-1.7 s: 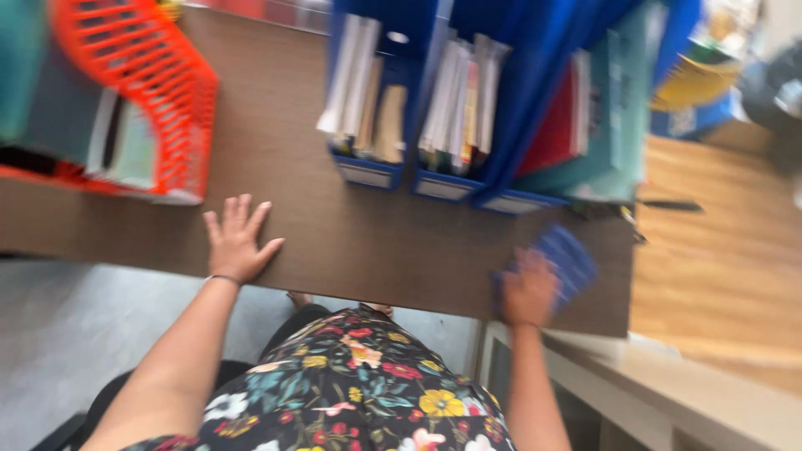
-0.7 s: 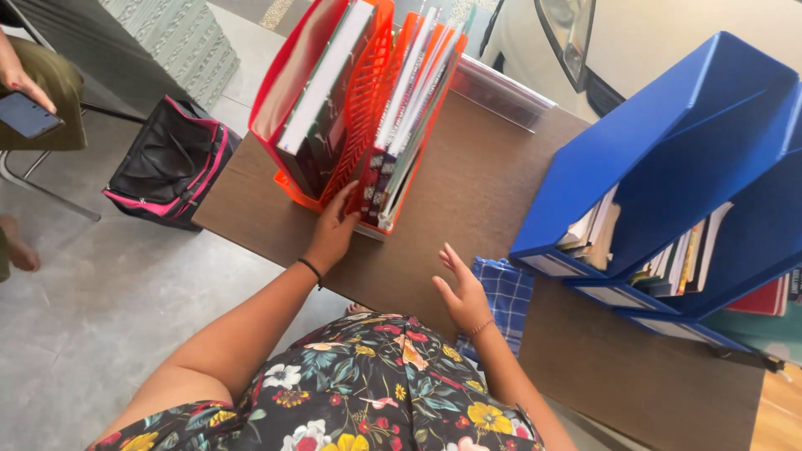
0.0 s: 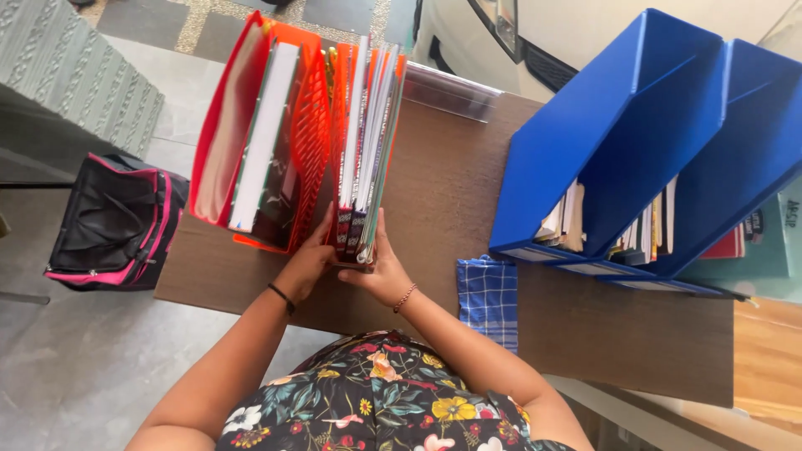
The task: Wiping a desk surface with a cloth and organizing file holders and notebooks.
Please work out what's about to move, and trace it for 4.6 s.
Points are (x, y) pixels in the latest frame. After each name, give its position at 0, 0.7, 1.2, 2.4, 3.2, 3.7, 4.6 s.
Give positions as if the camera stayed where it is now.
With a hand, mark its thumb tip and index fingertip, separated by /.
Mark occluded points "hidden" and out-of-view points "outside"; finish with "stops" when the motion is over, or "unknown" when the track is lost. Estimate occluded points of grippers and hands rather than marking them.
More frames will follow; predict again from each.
blue checked cloth: (487, 304) (487, 304) (487, 304) (487, 304) (388, 213) (343, 253) (391, 286)
orange file holder with patterned books: (365, 157) (454, 155) (512, 149) (533, 139) stops
left hand: (338, 262)/(336, 202) (406, 253)/(413, 200) (458, 243)/(461, 190) (474, 215)/(473, 171) (342, 288)/(347, 262) (280, 271)/(218, 236) (242, 205)/(246, 191)
right hand: (333, 279)/(375, 210) (402, 266)/(439, 215) (469, 234)/(492, 209) (472, 236)/(508, 219) (371, 240)/(374, 209) (344, 294)/(327, 270) (317, 266)/(330, 208)

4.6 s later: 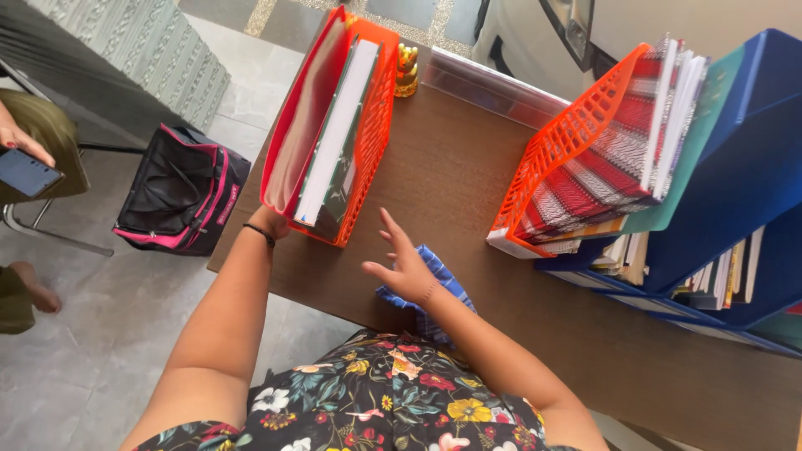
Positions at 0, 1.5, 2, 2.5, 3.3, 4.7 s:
blue checked cloth: (430, 291) (430, 291) (430, 291) (430, 291) (380, 250) (345, 80)
orange file holder with red binder: (335, 132) (518, 136) (522, 135) (520, 140) (525, 156) (525, 156)
left hand: (299, 198)/(303, 184) (467, 168)/(473, 146) (469, 167)/(472, 145) (465, 170)/(468, 146) (381, 271)/(385, 249) (355, 52)/(346, 33)
right hand: (364, 268)/(383, 210) (451, 225)/(468, 193) (467, 223)/(489, 197) (462, 223)/(502, 202) (465, 309)/(465, 286) (480, 317)/(488, 298)

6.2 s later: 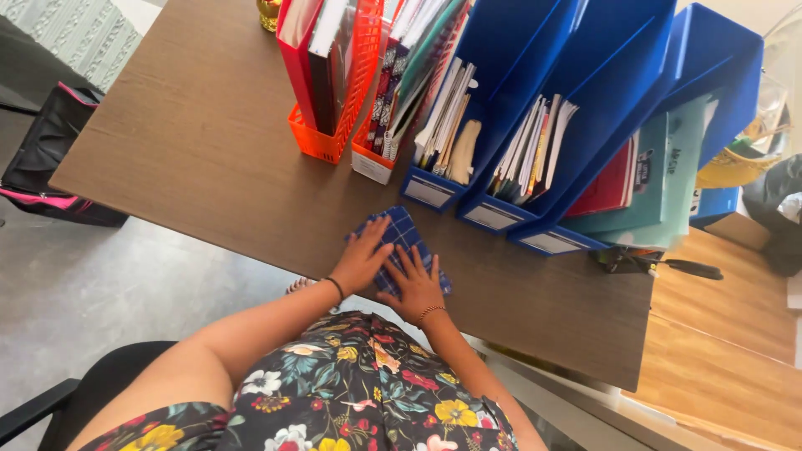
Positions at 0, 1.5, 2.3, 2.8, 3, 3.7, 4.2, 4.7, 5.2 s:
blue checked cloth: (401, 248) (443, 265) (646, 301) (573, 279) (584, 291) (652, 260) (655, 260) (591, 324) (381, 235)
left hand: (392, 245)/(391, 216) (351, 244)/(350, 201) (355, 246)/(346, 203) (355, 248)/(345, 204) (356, 245)/(345, 203) (351, 246)/(341, 203) (349, 251)/(338, 207) (356, 248)/(349, 203) (350, 257)/(365, 211)
right hand: (375, 295)/(382, 260) (424, 288)/(436, 255) (633, 290)/(655, 287) (553, 266)/(565, 261) (571, 297)/(580, 283) (637, 273)/(631, 259) (645, 258)/(653, 238) (568, 321)/(588, 310) (355, 263)/(351, 231)

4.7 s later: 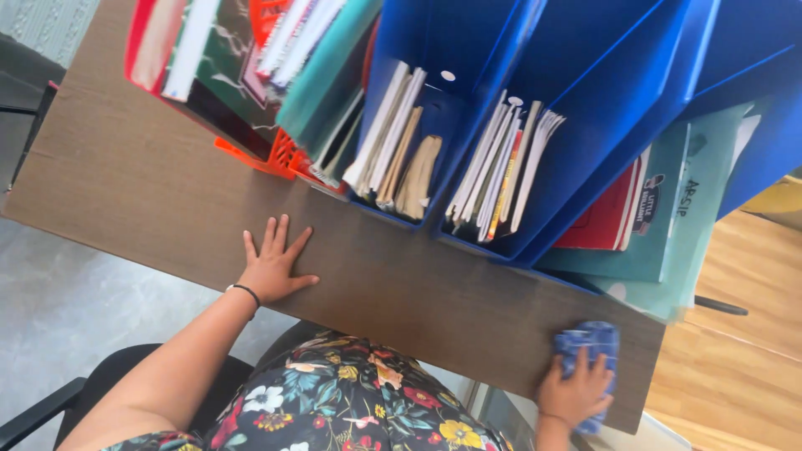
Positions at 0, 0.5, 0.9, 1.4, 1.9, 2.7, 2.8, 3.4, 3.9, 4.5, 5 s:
blue checked cloth: (585, 363) (340, 270) (436, 301) (376, 295) (365, 291) (362, 292) (361, 290) (286, 354) (396, 292) (442, 324) (442, 324)
black paperback book: (536, 163) (536, 163) (536, 163) (536, 163) (536, 163) (517, 175) (523, 189) (316, 300) (232, 264) (287, 280) (309, 267)
left hand: (317, 280)/(309, 229) (302, 298)/(318, 246) (294, 290)/(309, 239) (336, 315)/(362, 293) (322, 307)/(348, 289) (316, 309)/(344, 290) (316, 311)/(344, 289) (233, 330)/(267, 241) (178, 269)/(186, 262) (259, 273)/(264, 265) (277, 244)/(282, 223)
right hand: (558, 359)/(582, 347) (314, 298)/(307, 265) (400, 307)/(426, 282) (540, 316)/(563, 289) (512, 246)/(528, 223) (511, 240)/(519, 204) (532, 250)/(540, 219) (406, 359)/(411, 340) (344, 308)/(353, 286) (503, 240)/(510, 216) (497, 234)/(509, 176)

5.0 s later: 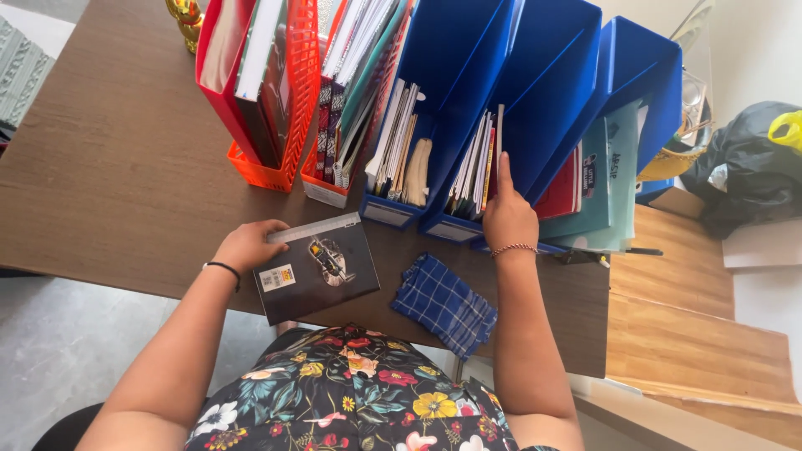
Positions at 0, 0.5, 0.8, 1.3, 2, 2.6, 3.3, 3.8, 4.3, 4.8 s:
pink notebook: (499, 150) (502, 146) (504, 167) (581, 226) (304, 276) (306, 266) (303, 264) (295, 265) (299, 262) (241, 276)
blue two-tone notebooks: hidden hidden hidden hidden hidden (467, 175) (482, 168) (496, 161) (519, 294) (321, 268)
left hand: (286, 248)/(287, 229) (324, 298)/(318, 247) (322, 298)/(316, 246) (320, 287)/(309, 236) (256, 278)/(257, 277) (267, 273)/(274, 246) (283, 288)/(291, 257) (275, 289)/(284, 258) (272, 294)/(272, 239) (218, 246)/(220, 213)
right hand: (497, 201)/(504, 153) (493, 194)/(495, 163) (513, 195)/(510, 164) (657, 319)/(652, 345) (376, 294)/(379, 275) (460, 234)/(478, 216) (471, 202)/(497, 159) (507, 207)/(539, 165) (563, 348)/(591, 335) (369, 284)/(388, 253)

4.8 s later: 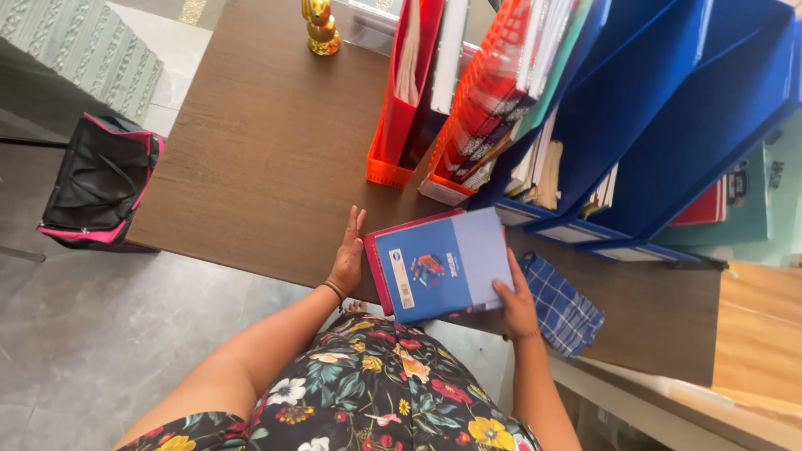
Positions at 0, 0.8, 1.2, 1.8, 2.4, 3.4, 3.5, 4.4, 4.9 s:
blue checked cloth: (563, 308) (563, 308) (563, 308) (563, 308) (564, 310) (540, 283) (565, 291) (578, 299) (582, 299)
pink notebook: (377, 269) (406, 226) hidden hidden (479, 254) stops
blue two-tone notebooks: (445, 264) (430, 263) (421, 264) (430, 263) (422, 260) stops
left hand: (359, 241)/(357, 209) (359, 241)/(378, 222) (375, 248)/(388, 241) (393, 267)/(383, 250) (380, 262)/(357, 228) (378, 270)/(370, 231) (373, 250)/(364, 223) (448, 284)/(443, 251) (446, 283)/(441, 250)
right hand: (491, 282)/(508, 252) (478, 277)/(491, 248) (472, 279)/(483, 246) (477, 278)/(491, 253) (494, 275)/(508, 260) (505, 282)/(517, 259) (531, 290)/(543, 270) (566, 295)/(569, 275) (700, 217)/(738, 194)

